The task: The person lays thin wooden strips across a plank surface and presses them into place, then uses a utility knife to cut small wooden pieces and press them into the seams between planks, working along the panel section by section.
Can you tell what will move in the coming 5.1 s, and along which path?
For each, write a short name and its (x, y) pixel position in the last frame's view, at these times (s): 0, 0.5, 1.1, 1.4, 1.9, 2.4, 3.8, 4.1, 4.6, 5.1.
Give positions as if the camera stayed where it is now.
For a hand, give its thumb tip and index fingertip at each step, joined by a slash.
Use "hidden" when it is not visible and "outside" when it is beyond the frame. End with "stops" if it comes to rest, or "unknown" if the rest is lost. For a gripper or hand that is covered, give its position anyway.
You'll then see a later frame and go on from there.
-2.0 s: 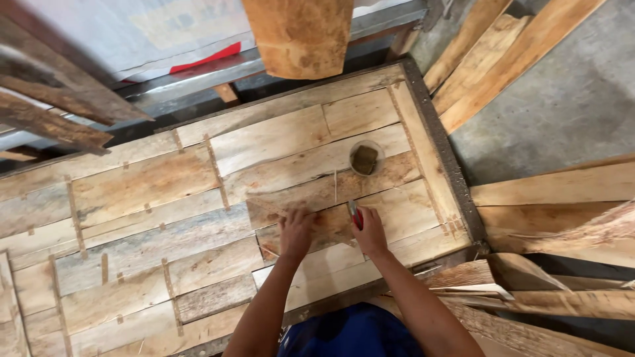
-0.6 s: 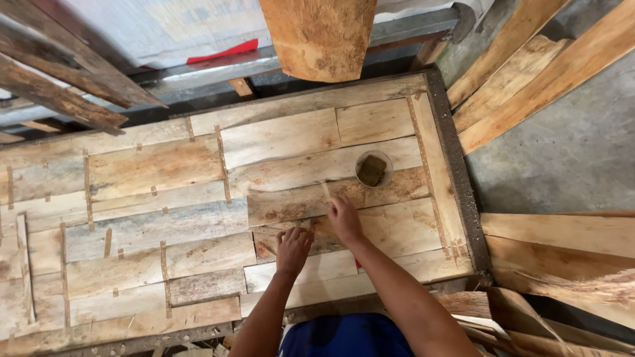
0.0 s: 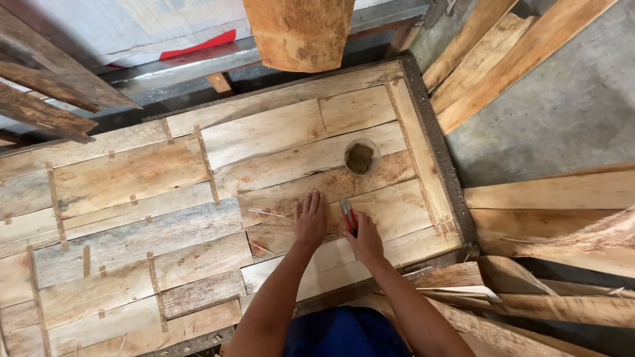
red utility knife: (349, 217) (346, 212) (350, 209) (355, 207) (343, 196) (344, 193) (340, 191) (339, 190) (344, 190) (356, 188)
right hand: (344, 234)/(355, 216) (347, 227)/(354, 212) (347, 221)/(352, 208) (351, 219)/(356, 208) (339, 208)/(346, 203) (337, 206)/(345, 201) (334, 204)/(343, 198) (334, 204)/(342, 198) (338, 203)/(345, 199) (345, 199)/(352, 198)

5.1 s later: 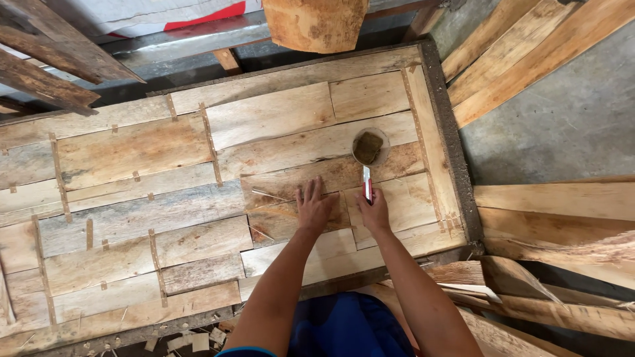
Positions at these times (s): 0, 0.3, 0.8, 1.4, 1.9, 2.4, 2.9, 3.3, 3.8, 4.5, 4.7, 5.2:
red utility knife: (368, 185) (367, 195) (368, 204) (380, 200) (389, 210) stops
long brown tape strip: (277, 210) (277, 210) hidden hidden hidden hidden (321, 211) (373, 173) (389, 149) (397, 121) (388, 127) (388, 131)
left hand: (331, 205)/(338, 194) (332, 207)/(339, 195) (332, 212)/(334, 201) (331, 234)/(333, 224) (332, 233)/(332, 224) (340, 219)/(338, 216) (358, 204)/(357, 196) (360, 179)/(358, 181) (366, 161)/(366, 173) (375, 139)/(364, 151) (375, 140)/(364, 153) (377, 144)/(364, 158)
right hand: (355, 194)/(362, 193) (365, 203)/(369, 199) (366, 211)/(371, 206) (371, 217)/(377, 207) (354, 234)/(355, 231) (369, 210)/(372, 206) (359, 193)/(358, 192) (379, 165)/(374, 164) (384, 151)/(380, 146) (382, 135)/(393, 133) (375, 136)/(402, 130) (373, 143)/(403, 133)

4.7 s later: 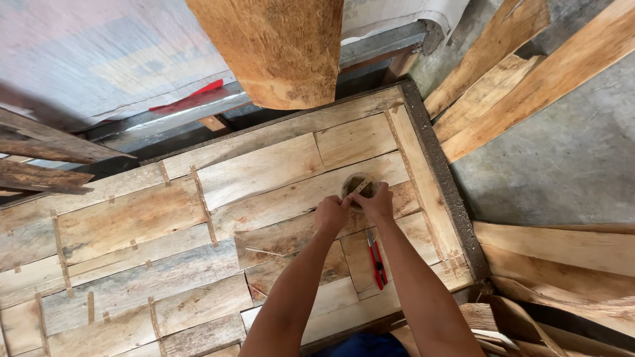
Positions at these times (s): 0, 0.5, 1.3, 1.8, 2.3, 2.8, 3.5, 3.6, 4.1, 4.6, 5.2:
long brown tape strip: (361, 186) (361, 190) (351, 211) (351, 221) (360, 226) (365, 225) (363, 223) (362, 223) (340, 242) (332, 215) (327, 204)
clear plastic cup with sponge: (359, 188) (359, 188) (358, 197) (363, 198) (376, 202) (386, 193) stops
left hand: (351, 196)/(343, 209) (355, 201)/(343, 214) (340, 231)/(330, 247) (339, 247)/(324, 261) (341, 249)/(325, 261) (338, 248)/(326, 263) (339, 252)/(328, 268) (339, 252)/(328, 268) (332, 260)/(331, 271) (314, 176)/(306, 164) (311, 149)/(303, 130)
right hand: (350, 193)/(378, 183) (350, 199)/(380, 186) (353, 201)/(377, 192) (362, 200)/(380, 198) (379, 202)/(389, 199) (404, 198)/(404, 202) (388, 202)/(389, 203) (383, 202)/(386, 204) (353, 187)/(357, 186) (328, 162)/(332, 160) (324, 157)/(326, 157)

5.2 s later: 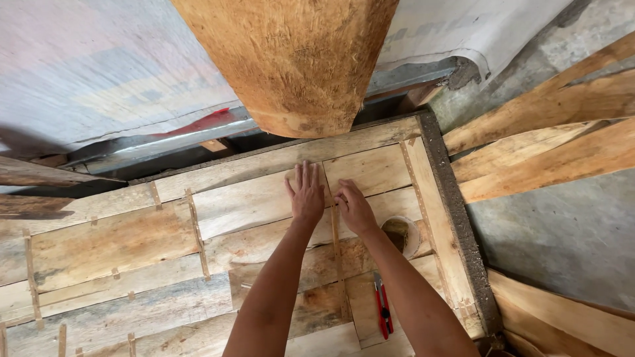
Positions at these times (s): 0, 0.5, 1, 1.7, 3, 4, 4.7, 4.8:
long brown tape strip: (337, 250) (338, 249) (338, 250) (337, 242) (340, 213) stops
left hand: (322, 185)/(315, 164) (322, 187)/(314, 164) (320, 186)/(316, 165) (325, 191)/(322, 170) stops
right hand: (336, 197)/(338, 198) (336, 199)/(338, 198) (340, 196)/(339, 192) (339, 193)/(338, 186) (320, 156)/(324, 154) (320, 155)/(324, 155) (321, 156)/(326, 153) (321, 155)/(327, 146)

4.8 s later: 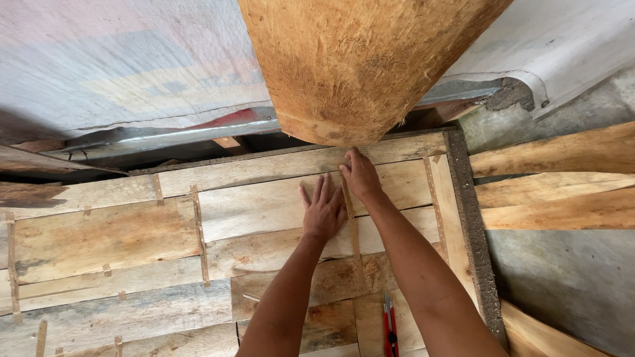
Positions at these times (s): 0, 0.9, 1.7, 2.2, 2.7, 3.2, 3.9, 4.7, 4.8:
right hand: (341, 165)/(348, 157) (345, 167)/(352, 163) (340, 168)/(354, 168) (339, 173)/(354, 168) (340, 176)/(355, 168) (340, 178)/(354, 167) stops

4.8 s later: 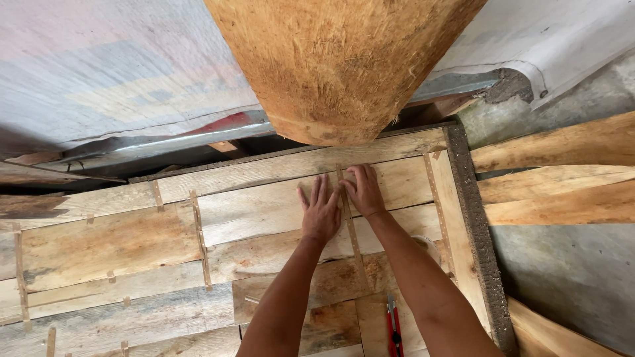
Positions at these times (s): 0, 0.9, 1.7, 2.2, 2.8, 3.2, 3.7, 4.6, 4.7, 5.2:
left hand: (338, 206)/(338, 186) (338, 206)/(343, 186) (341, 206)/(344, 192) (341, 206)/(345, 191) (340, 206)/(345, 191) (336, 206)/(341, 189) (335, 205)/(341, 191) (338, 208)/(343, 192) (338, 209)/(342, 192) (345, 244)/(344, 219)
right hand: (342, 180)/(349, 170) (337, 182)/(348, 166) (337, 174)/(354, 168) (340, 168)/(353, 166) (352, 193)/(359, 195) (340, 197)/(358, 199) (342, 200)/(359, 201) (344, 214)/(358, 202) stops

